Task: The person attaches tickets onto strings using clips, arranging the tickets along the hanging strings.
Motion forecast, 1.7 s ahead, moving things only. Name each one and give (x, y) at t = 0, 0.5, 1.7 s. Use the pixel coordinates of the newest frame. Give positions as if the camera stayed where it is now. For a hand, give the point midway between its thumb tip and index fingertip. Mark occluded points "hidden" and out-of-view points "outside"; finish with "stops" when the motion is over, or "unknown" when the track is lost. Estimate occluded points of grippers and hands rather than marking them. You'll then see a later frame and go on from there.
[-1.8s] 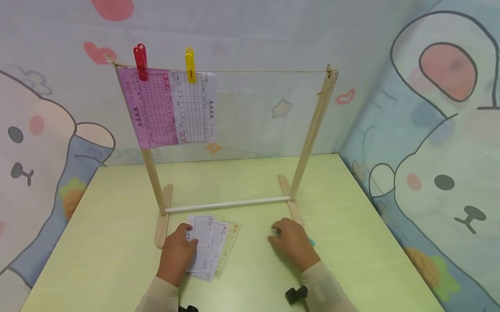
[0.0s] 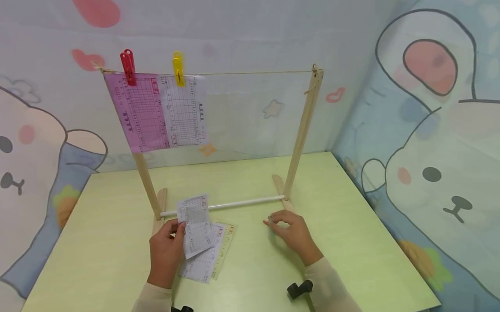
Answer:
white ticket: (195, 225) (203, 186) (218, 117)
light blue clip: (271, 224) (266, 176) (217, 68)
left hand: (187, 218) (192, 184) (208, 113)
right hand: (266, 220) (267, 170) (218, 65)

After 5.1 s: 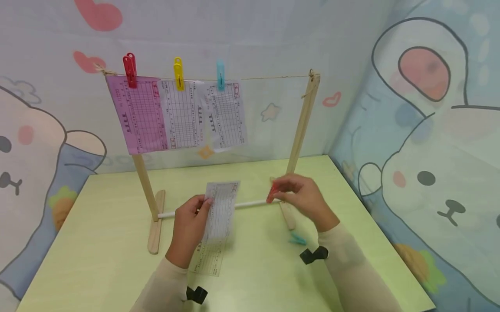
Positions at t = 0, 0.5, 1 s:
white ticket: (220, 213) (259, 124) (263, 118)
red clip: (273, 192) (278, 72) (264, 73)
left hand: (214, 196) (247, 118) (251, 109)
right hand: (270, 187) (278, 74) (264, 70)

